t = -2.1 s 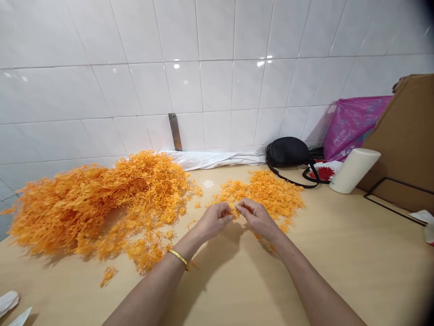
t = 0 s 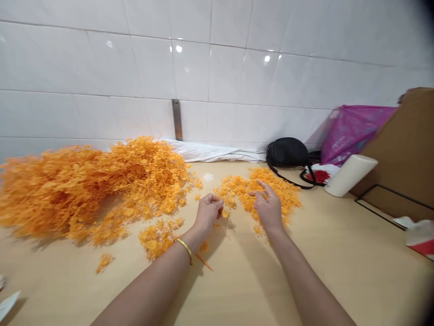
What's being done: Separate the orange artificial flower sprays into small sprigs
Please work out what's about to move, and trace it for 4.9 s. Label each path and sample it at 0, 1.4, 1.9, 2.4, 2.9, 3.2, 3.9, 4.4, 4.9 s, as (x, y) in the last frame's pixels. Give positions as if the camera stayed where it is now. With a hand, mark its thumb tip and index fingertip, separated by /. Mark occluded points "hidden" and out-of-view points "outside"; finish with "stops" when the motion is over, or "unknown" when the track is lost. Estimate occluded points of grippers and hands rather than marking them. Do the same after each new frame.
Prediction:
orange artificial flower spray: (170, 238) (174, 234) (178, 231) (194, 233) (183, 203) (206, 198) (226, 221) (218, 242) (213, 236)
left hand: (226, 201)/(220, 204) (223, 199)/(218, 199) (228, 187)/(229, 186) (230, 209)/(226, 204) (186, 161)/(192, 165) (189, 169)/(188, 167) (217, 205)/(216, 205) (216, 218)/(211, 217) (214, 215)/(208, 218)
right hand: (256, 192)/(253, 187) (254, 193)/(260, 191) (223, 210)/(224, 212) (242, 198)/(242, 198) (214, 228)/(210, 225) (227, 206)/(224, 198) (229, 207)/(229, 206) (226, 217)/(219, 214) (230, 206)/(234, 213)

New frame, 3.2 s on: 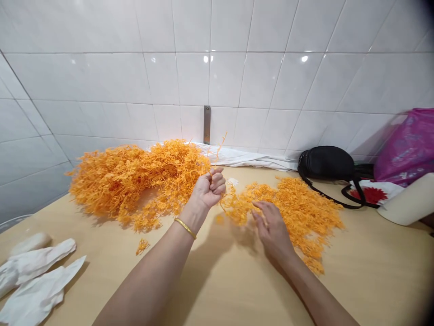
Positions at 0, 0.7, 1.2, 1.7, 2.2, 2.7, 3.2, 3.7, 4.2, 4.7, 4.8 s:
orange artificial flower spray: (234, 203) (253, 230) (245, 250) (239, 242) (240, 245) (240, 243) (237, 248) (241, 245) (240, 244) (226, 241) (226, 224)
left hand: (218, 172)/(219, 170) (244, 212)/(242, 211) (242, 225)/(237, 223) (241, 221)/(234, 223) (249, 226)/(245, 224) (250, 222)/(247, 223) (252, 227)/(244, 227) (256, 224)/(247, 226) (255, 222)/(247, 221) (237, 214)/(232, 214) (230, 207)/(227, 205)
right hand: (254, 214)/(251, 205) (257, 215)/(256, 214) (254, 225)/(245, 221) (258, 214)/(262, 222) (250, 218)/(252, 223) (251, 213)/(255, 222) (252, 212)/(247, 210) (251, 211)/(253, 218) (254, 205)/(256, 213) (273, 188)/(275, 195) (271, 196)/(272, 196)

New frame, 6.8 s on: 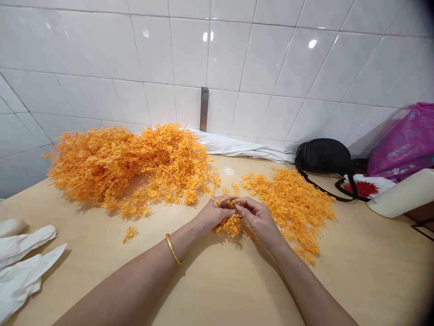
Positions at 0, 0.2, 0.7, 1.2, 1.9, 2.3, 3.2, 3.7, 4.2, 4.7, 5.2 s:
orange artificial flower spray: (231, 223) (233, 223) (223, 215) (227, 219) (226, 221) (226, 205) (227, 215) (223, 232) (227, 227) (221, 233) (211, 199)
left hand: (241, 212)/(240, 204) (242, 212)/(234, 215) (229, 205)/(226, 201) (233, 209)/(228, 203) (232, 209)/(226, 205) (225, 204)/(220, 200) (238, 212)/(225, 209) (239, 222)/(231, 216) (239, 219)/(232, 214) (237, 219)/(228, 215) (210, 188)/(212, 189)
right hand: (237, 206)/(231, 203) (239, 204)/(237, 208) (261, 190)/(260, 193) (229, 209)/(226, 204) (278, 183)/(277, 196) (256, 194)/(253, 190) (242, 196)/(238, 202) unknown

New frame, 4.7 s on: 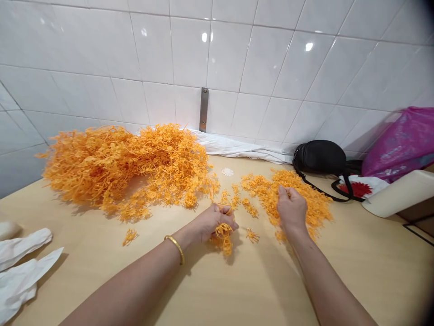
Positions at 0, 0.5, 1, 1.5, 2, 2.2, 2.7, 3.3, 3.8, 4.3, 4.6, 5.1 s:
orange artificial flower spray: (222, 235) (212, 201) (230, 210) (231, 210) (237, 207) (240, 212) (240, 202) (244, 210) (238, 207) (231, 201) (231, 201) (235, 208)
pile of small orange sprigs: (293, 197) (293, 197) (315, 200) (308, 207) stops
left hand: (238, 221)/(230, 217) (211, 190)/(213, 190) (225, 210)/(229, 199) (228, 209)/(230, 196) (229, 198)/(228, 196) (233, 204)/(232, 205) (227, 199)/(225, 200) (234, 216)/(232, 203) (225, 203)/(225, 197) (222, 197)/(223, 192) (226, 197)/(228, 195) (231, 208)/(227, 202)
right hand: (272, 189)/(269, 198) (237, 206)/(232, 192) (258, 195)/(256, 189) (249, 193)/(246, 186) (245, 201)/(243, 200) (246, 200)/(242, 199) (225, 267)/(223, 238) outside/(325, 308) (256, 197)/(244, 196) (250, 191)/(250, 181) (236, 201)/(233, 192) (245, 196)/(249, 191)

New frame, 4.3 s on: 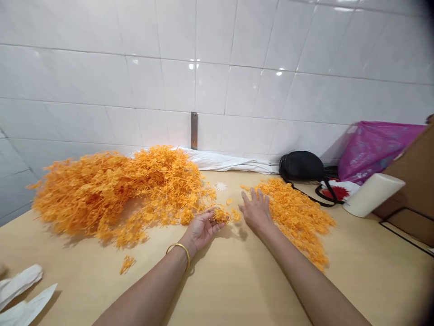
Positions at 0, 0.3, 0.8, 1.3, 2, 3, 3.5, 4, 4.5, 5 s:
orange artificial flower spray: (225, 216) (225, 216) (229, 222) (221, 211) (225, 210) (221, 205) (220, 227) (222, 230) (225, 232) (228, 233)
left hand: (216, 212)/(217, 208) (220, 212)/(222, 210) (226, 223)/(222, 217) (217, 216)/(212, 212) (219, 216)/(215, 213) (218, 214)/(219, 212) (212, 212)/(212, 210) unknown
right hand: (242, 204)/(242, 194) (229, 215)/(227, 206) (237, 210)/(241, 204) (216, 226)/(221, 231) (219, 222)/(223, 231) (221, 219)/(220, 228) (226, 227)/(229, 234) (243, 203)/(245, 213) (232, 221)/(225, 213) (235, 213)/(237, 219)

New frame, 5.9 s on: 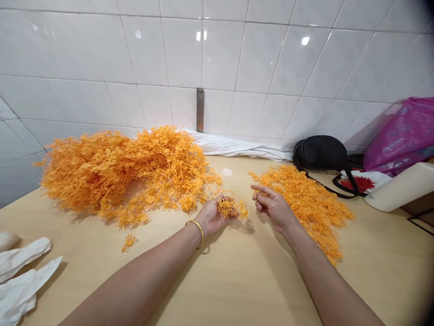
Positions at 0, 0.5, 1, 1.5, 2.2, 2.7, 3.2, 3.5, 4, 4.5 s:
orange artificial flower spray: (231, 208) (236, 205) (247, 209) (242, 213) (239, 211) (233, 209) (235, 212) (232, 211) (233, 212) (233, 217)
left hand: (227, 197)/(230, 199) (228, 194)/(233, 198) (251, 203)/(251, 204) (247, 216)/(242, 216) (251, 207)/(244, 210) (242, 199)/(235, 203) (241, 200)/(234, 204) (237, 201)/(232, 204) (243, 204)/(238, 203) (240, 202)/(238, 211)
right hand: (256, 195)/(253, 188) (248, 195)/(252, 203) (255, 198)/(260, 206) (244, 201)/(245, 204) (246, 190)/(248, 197) (255, 188)/(251, 186) (245, 197)/(249, 199) (246, 198)/(245, 195) (241, 198)/(245, 206) (243, 194)/(250, 203)

